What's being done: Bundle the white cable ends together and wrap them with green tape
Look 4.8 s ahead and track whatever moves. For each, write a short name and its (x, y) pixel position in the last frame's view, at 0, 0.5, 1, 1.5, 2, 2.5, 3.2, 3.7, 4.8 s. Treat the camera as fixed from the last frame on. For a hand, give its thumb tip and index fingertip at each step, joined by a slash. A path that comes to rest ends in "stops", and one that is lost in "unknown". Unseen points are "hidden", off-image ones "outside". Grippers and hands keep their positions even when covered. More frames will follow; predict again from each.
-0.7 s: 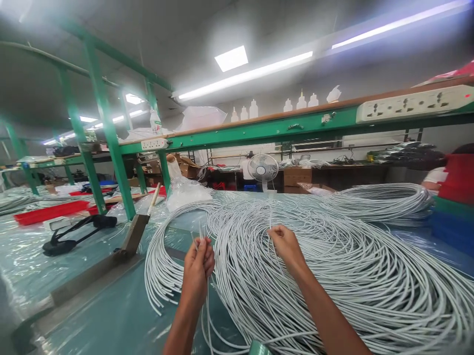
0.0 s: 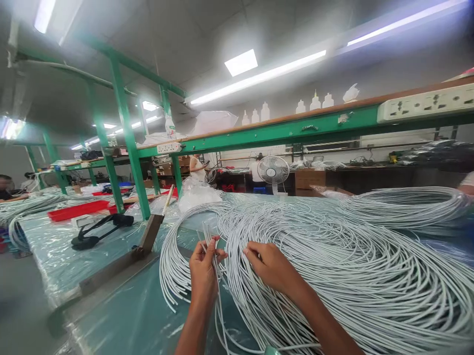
bunch of white cables: (210, 252) (206, 254) (207, 252) (227, 254) (229, 254) (223, 254) (217, 255) (215, 256) (200, 261)
left hand: (215, 239)/(215, 240) (210, 239)/(209, 241) (213, 240)/(213, 241) (237, 249)/(237, 257) (238, 249)/(238, 262) unknown
right hand: (247, 249)/(254, 266) (238, 289)/(248, 303) (247, 313)/(243, 309) (247, 235)/(243, 246) (244, 238)/(242, 246) (272, 238)/(268, 236) (276, 256)/(281, 258) (333, 217)/(331, 224) (237, 289)/(251, 303)

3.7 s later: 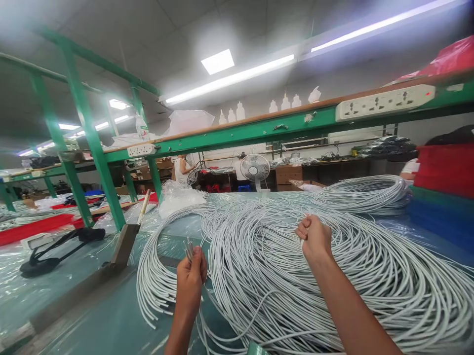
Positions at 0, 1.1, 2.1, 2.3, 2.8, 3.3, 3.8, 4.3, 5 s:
bunch of white cables: (194, 263) (178, 271) (168, 275) (176, 268) (198, 266) (192, 263) (192, 260) (176, 267) (162, 276)
left hand: (200, 246)/(198, 272) (159, 253)/(181, 253) unknown
right hand: (305, 210)/(304, 216) (218, 293)/(233, 306) (216, 316)/(235, 331) (204, 288)/(214, 307) (214, 248)/(215, 255) (206, 277)/(203, 281) (208, 281)/(200, 274) (200, 286)/(195, 294) (217, 299)/(214, 313)

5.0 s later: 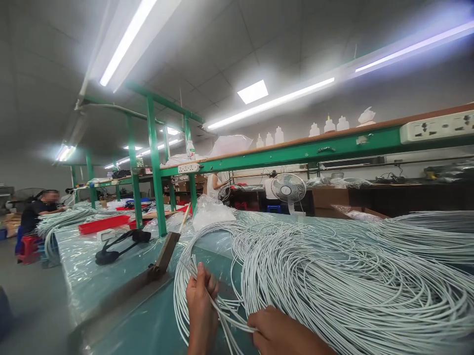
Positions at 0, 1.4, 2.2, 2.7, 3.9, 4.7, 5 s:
bunch of white cables: (205, 288) (224, 269) (224, 276) (223, 274) (240, 275) stops
left hand: (203, 262)/(204, 279) (214, 250)/(221, 261) (219, 254)/(225, 268) (220, 253)/(224, 268) (238, 255)/(243, 270) (242, 256)/(241, 276) (244, 257)/(241, 277)
right hand: (258, 332)/(255, 348) (315, 290)/(321, 294) (301, 284)/(307, 287) (336, 255)/(333, 262) (244, 282)/(238, 294) (289, 276)/(300, 292) (289, 276)/(297, 284)

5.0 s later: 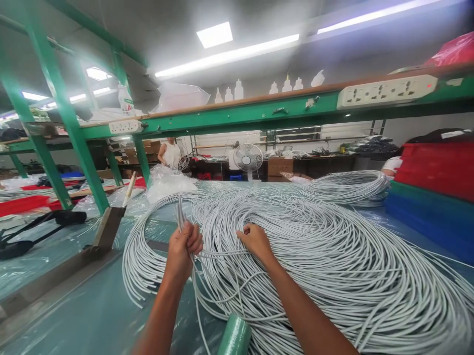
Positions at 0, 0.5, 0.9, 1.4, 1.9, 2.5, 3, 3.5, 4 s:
bunch of white cables: (187, 242) (185, 239) (185, 239) (184, 241) (182, 242) (177, 242) stops
left hand: (192, 221)/(189, 240) (190, 221)/(188, 240) (189, 221)/(187, 240) (187, 223)/(193, 229) (187, 223)/(189, 226) (175, 221)/(183, 226) (164, 221)/(172, 237) (173, 219)/(176, 236) (175, 220)/(178, 242)
right hand: (239, 231)/(244, 235) (245, 232)/(248, 238) (240, 229)/(243, 235) (204, 233)/(204, 251) (201, 245)/(207, 263) (199, 237)/(198, 253) (196, 249)/(204, 264) (198, 259)/(210, 273) (243, 215)/(245, 220)

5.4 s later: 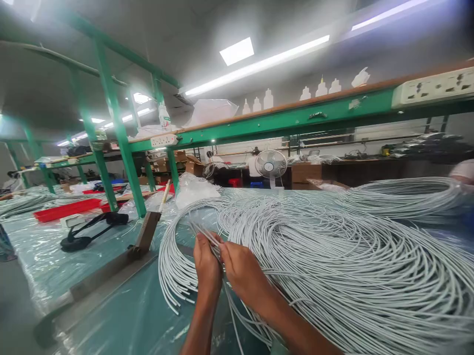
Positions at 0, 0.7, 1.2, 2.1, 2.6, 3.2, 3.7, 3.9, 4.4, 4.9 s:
bunch of white cables: (212, 247) (208, 253) (207, 254) (201, 249) (201, 252) (201, 253) (205, 251) (204, 254) (202, 253) (200, 252)
left hand: (199, 233)/(213, 243) (208, 232)/(210, 252) (210, 232)/(209, 253) (194, 232)/(202, 240) (193, 232)/(199, 245) (194, 231)/(200, 244) (205, 228)/(206, 241) (205, 229)/(206, 247) (205, 231)/(203, 246) (200, 230)/(203, 240)
right hand: (222, 245)/(218, 259) (267, 222)/(271, 226) (265, 220)/(267, 223) (233, 244)/(238, 256) (232, 262)/(240, 273) (241, 265)/(245, 279) (233, 284)/(238, 295) (242, 259)/(248, 271) (256, 239)/(264, 244) (252, 229)/(250, 237)

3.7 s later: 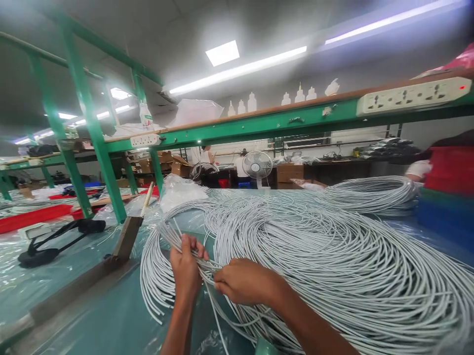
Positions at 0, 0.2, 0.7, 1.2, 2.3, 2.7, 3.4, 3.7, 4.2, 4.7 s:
bunch of white cables: (190, 255) (188, 258) (186, 258) (184, 257) (184, 261) (182, 259) stops
left hand: (190, 232)/(191, 245) (190, 233)/(190, 251) (189, 235)/(187, 250) (184, 234)/(188, 244) (186, 233)/(184, 249) (169, 237)/(184, 249) unknown
right hand: (218, 287)/(223, 297) (227, 261)/(234, 272) (243, 240)/(250, 244) (238, 230)/(236, 238) (220, 266)/(234, 271) (219, 236)/(224, 252) (206, 271)/(218, 285) (239, 230)/(238, 236) (244, 228)/(249, 230) (209, 253)/(203, 260)

